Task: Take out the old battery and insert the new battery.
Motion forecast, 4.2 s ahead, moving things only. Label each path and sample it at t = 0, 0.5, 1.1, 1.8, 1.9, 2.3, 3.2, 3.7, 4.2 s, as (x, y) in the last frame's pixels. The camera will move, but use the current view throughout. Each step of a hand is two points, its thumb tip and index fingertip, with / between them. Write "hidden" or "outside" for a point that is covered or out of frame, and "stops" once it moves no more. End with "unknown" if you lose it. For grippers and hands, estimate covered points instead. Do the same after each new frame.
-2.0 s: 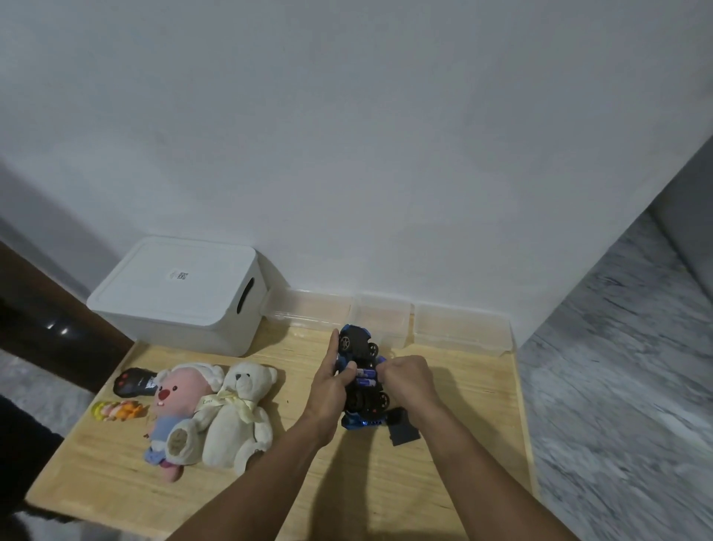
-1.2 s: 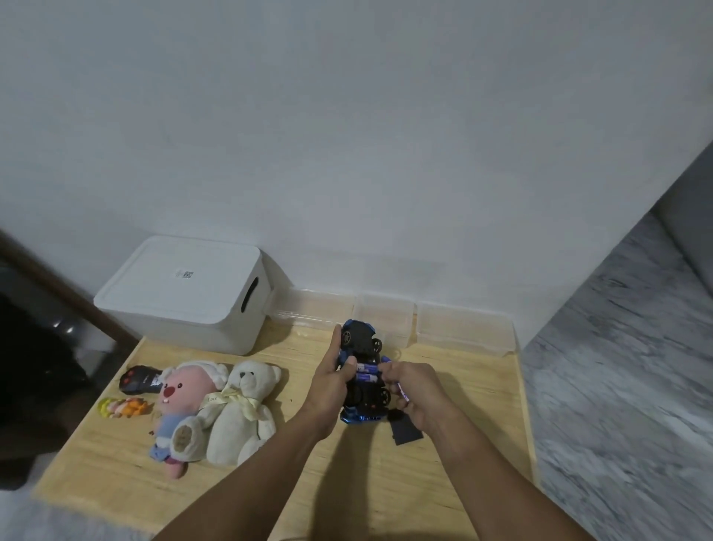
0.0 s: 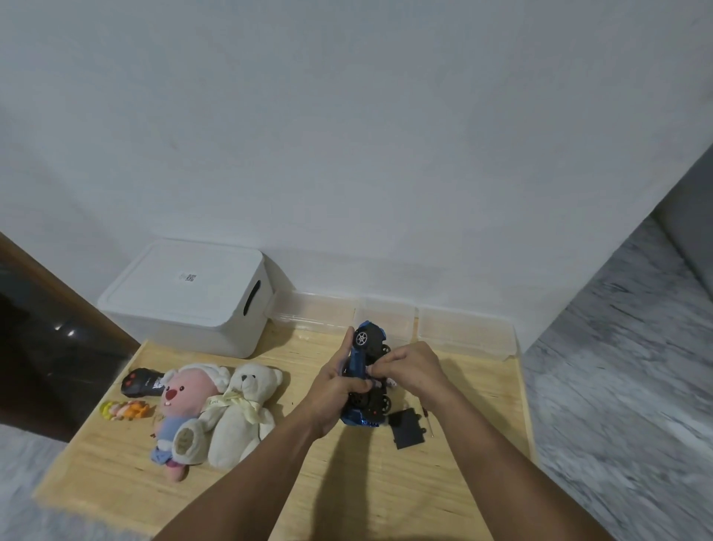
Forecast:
blue toy car: (365, 374) (366, 378) (357, 371) (351, 366) (352, 366) (358, 366) (343, 366) (329, 381) (337, 384)
bunch of blue batteries: hidden hidden (381, 356) (393, 389) (394, 389) (401, 390) (403, 366) (409, 378) (456, 391)
left hand: (367, 391)/(356, 330) (372, 395)/(363, 330) (356, 367)/(346, 329) (349, 355)/(343, 323) (350, 356)/(342, 322) (354, 358)/(344, 323) (339, 351)/(348, 348) (346, 368)/(327, 349) (357, 389)/(323, 356)
right hand: (365, 370)/(370, 366) (376, 376)/(378, 376) (381, 349)/(376, 350) (379, 376)/(369, 377) (379, 375)/(370, 377) (381, 375)/(380, 378) (396, 352)/(383, 348) (404, 352)/(391, 359) (446, 367)/(443, 368)

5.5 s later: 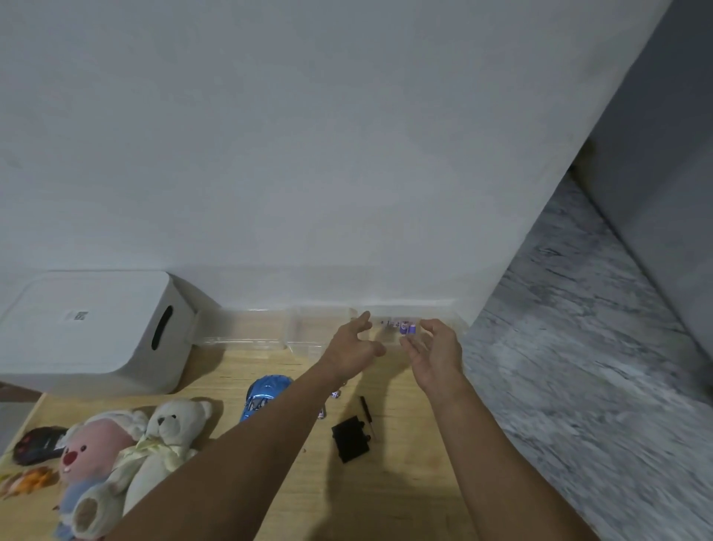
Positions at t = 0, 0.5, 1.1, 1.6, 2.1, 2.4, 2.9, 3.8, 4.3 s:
blue toy car: (264, 399) (264, 399) (264, 399) (264, 399) (262, 428) (262, 424) (233, 397) (217, 367) (220, 377)
blue and white AA battery: hidden hidden hidden hidden (329, 377) (325, 376) (296, 366) (221, 351) (227, 361)
left hand: (383, 347)/(366, 311) (369, 380)/(373, 332) (361, 394)/(372, 336) (347, 370)/(352, 336) (283, 393)/(252, 373) (281, 421)/(244, 400) (231, 384)/(255, 386) (207, 344)/(244, 346) (215, 351)/(250, 357)
right hand: (416, 325)/(416, 323) (430, 347)/(444, 336) (438, 374)/(438, 341) (424, 372)/(433, 338) (347, 380)/(338, 380) (342, 378)/(338, 376) (314, 368)/(309, 361) (241, 347)/(245, 343) (264, 366)/(251, 354)

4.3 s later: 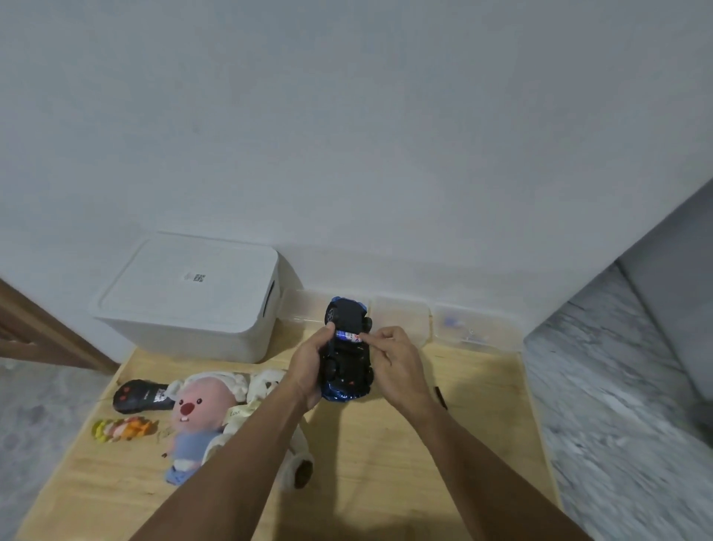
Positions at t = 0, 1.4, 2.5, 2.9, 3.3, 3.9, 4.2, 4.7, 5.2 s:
blue toy car: (346, 349) (351, 360) (355, 359) (353, 368) (340, 370) (344, 364) (347, 360) stops
blue and white AA battery: (349, 336) hidden (358, 345) (351, 350) (343, 356) (345, 350) (347, 346) stops
blue and white AA battery: hidden (354, 346) (357, 354) (356, 361) (343, 365) (345, 358) (349, 355) (355, 349) (355, 352)
blue and white AA battery: (398, 388) (398, 388) (398, 388) (398, 388) (398, 388) (393, 371) (354, 353) (358, 355) (357, 359)
left hand: (333, 326)/(358, 336) (340, 336)/(359, 347) (348, 343)/(357, 347) (352, 346)/(355, 354) (343, 358)/(347, 357) (331, 349)/(345, 352) (335, 344)/(350, 347) (351, 353)/(356, 343) (354, 355)/(354, 344)
right hand: (376, 345)/(361, 333) (363, 350)/(360, 332) (367, 350)/(376, 341) (364, 351)/(375, 351) (402, 363)/(403, 364) (392, 378)/(396, 375) (368, 357)/(363, 351) (374, 353)/(369, 344) (377, 397)/(366, 346)

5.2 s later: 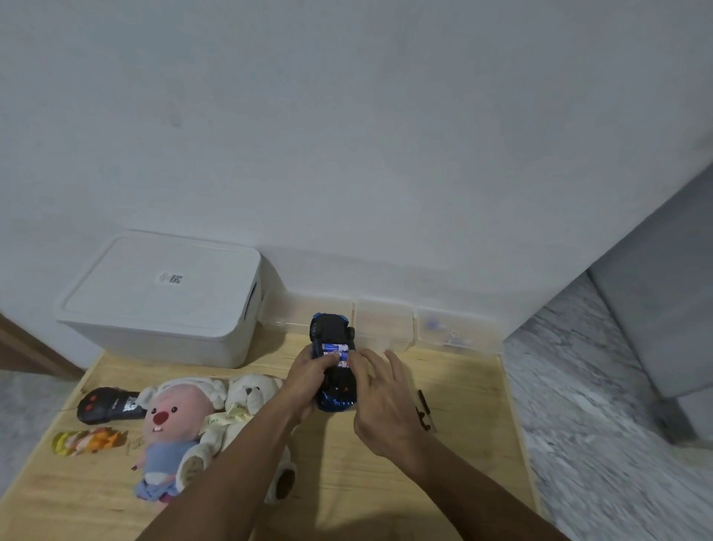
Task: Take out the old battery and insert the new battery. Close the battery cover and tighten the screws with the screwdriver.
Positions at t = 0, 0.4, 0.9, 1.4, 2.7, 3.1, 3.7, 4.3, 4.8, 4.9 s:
blue toy car: (334, 363) (336, 371) (343, 385) (339, 388) (352, 385) (350, 385) stops
black battery cover: (422, 419) (422, 419) (410, 427) (404, 421) (349, 381) (344, 382) (341, 380) stops
blue and white AA battery: (335, 348) (337, 357) (344, 370) (339, 374) hidden hidden hidden hidden hidden hidden
blue and white AA battery: (340, 356) (342, 366) (345, 379) (340, 382) hidden hidden hidden hidden hidden hidden
blue and white AA battery: (342, 364) (342, 374) (345, 387) (341, 391) hidden hidden hidden hidden hidden hidden
left hand: (338, 359)/(338, 348) (338, 359)/(338, 358) (334, 367)/(349, 375) (327, 372)/(343, 379) (340, 367)/(359, 372) (338, 370)/(356, 367) (337, 368)/(357, 364) stops
right hand: (362, 402)/(351, 350) (354, 394)/(365, 337) (413, 424)/(422, 421) (394, 428)/(411, 412) (366, 365)/(357, 357) (358, 369)/(357, 352) (371, 363)/(361, 356) stops

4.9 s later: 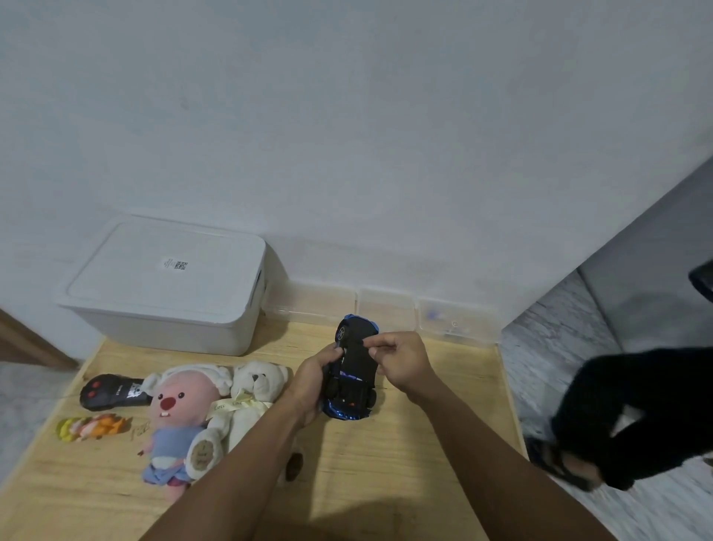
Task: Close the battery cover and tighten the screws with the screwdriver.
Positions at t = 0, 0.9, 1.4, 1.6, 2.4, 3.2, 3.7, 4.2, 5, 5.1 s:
blue toy car: (352, 368) (350, 368) (350, 365) (350, 365) (350, 365) (335, 371) (335, 380) (339, 382) stops
black battery cover: (356, 359) (354, 357) (354, 354) (353, 356) (352, 355) (337, 367) (337, 374) (340, 375) (337, 381) (338, 381)
small black screwdriver: hidden hidden hidden hidden hidden hidden (421, 384) (427, 369) hidden hidden
left hand: (340, 352)/(358, 348) (337, 349)/(359, 357) (337, 345)/(359, 352) (337, 344)/(358, 352) (337, 344)/(358, 352) (336, 356)/(339, 358) (339, 360)/(339, 365) (343, 363)/(343, 367) (339, 369)/(342, 375) (339, 369)/(342, 376)
right hand: (375, 348)/(365, 343) (366, 344)/(374, 337) (363, 339)/(372, 331) (360, 340)/(370, 333) (362, 340)/(364, 336) (401, 360)/(388, 353) (426, 389)/(421, 383) (432, 375)/(428, 368) (377, 414)/(374, 414) (378, 414)/(374, 416)

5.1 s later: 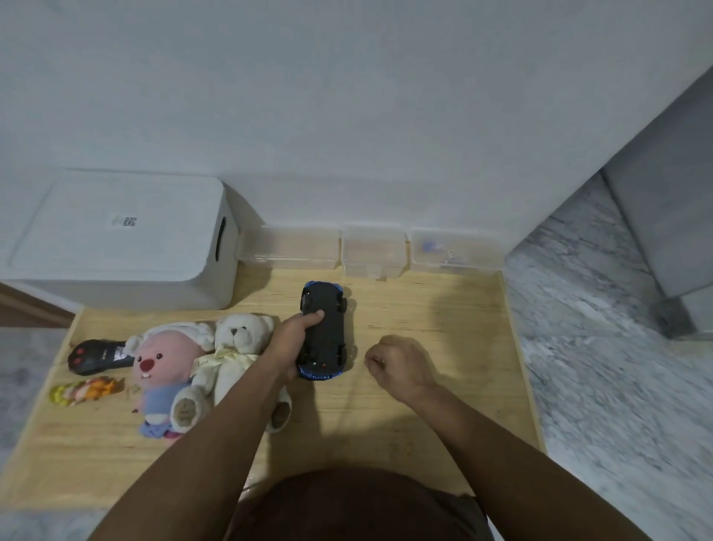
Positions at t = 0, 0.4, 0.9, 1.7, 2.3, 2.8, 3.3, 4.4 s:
blue toy car: (323, 330) (323, 325) (329, 284) (335, 278) (328, 277) (327, 280) (331, 282) (334, 285)
black battery cover: (324, 326) (324, 321) (330, 279) (337, 272) (331, 272) (329, 273) (334, 275) (337, 279)
small black screwdriver: hidden hidden hidden hidden hidden (401, 209) (355, 220) (349, 229)
left hand: (324, 314)/(330, 320) (324, 310)/(330, 311) (332, 282)/(336, 268) (343, 276)/(340, 254) (333, 268)/(340, 259) (325, 249)/(336, 257) (330, 252)/(339, 261) (332, 256)/(341, 264)
right hand: (369, 354)/(366, 356) (376, 322)/(371, 329) (346, 261)/(344, 263) (352, 254)/(348, 255) (360, 263)/(350, 228) (386, 209)/(391, 207) (353, 217)/(355, 202) (331, 214)/(338, 219)

